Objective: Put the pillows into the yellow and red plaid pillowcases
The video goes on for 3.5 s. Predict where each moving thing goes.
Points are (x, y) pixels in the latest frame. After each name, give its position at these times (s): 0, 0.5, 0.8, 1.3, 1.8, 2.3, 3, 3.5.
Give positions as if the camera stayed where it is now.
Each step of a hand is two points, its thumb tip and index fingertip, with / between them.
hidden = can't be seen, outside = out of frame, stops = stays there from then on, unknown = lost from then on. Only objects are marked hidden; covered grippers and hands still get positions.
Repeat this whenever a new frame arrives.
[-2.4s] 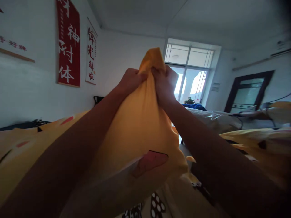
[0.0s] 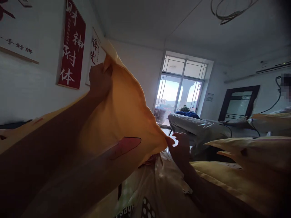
yellow cartoon pillowcase: (107, 139) (112, 147) (114, 150) (114, 150) (114, 153) (114, 150) (113, 153) (113, 150)
left hand: (113, 67)/(107, 75) (122, 74)/(117, 82) (125, 78)/(119, 85) (125, 78)/(119, 85) (125, 82)/(120, 89) (126, 81)/(119, 89) (122, 83)/(117, 92) (122, 82)/(116, 91)
right hand: (168, 139)/(169, 140) (159, 149)/(159, 153) (159, 154)/(162, 158) (163, 158)/(165, 160) (164, 161)/(167, 168) (162, 166)/(164, 165) (165, 166)/(166, 170) (166, 163)/(169, 170)

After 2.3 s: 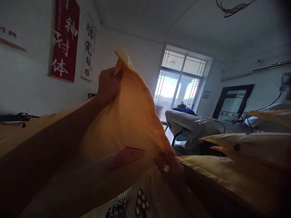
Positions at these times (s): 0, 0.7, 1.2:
right hand: (159, 160)/(160, 159) (162, 160)/(162, 164) (162, 158)/(165, 164)

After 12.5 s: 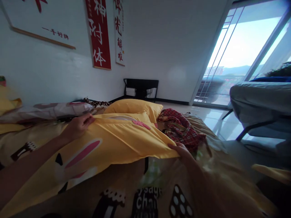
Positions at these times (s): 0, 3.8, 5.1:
yellow cartoon pillowcase: (105, 145) (116, 147) (112, 162)
white pillow insert: hidden (111, 175) (114, 141)
right hand: (165, 145)/(165, 146) (171, 163)/(167, 164) (168, 139)/(168, 143)

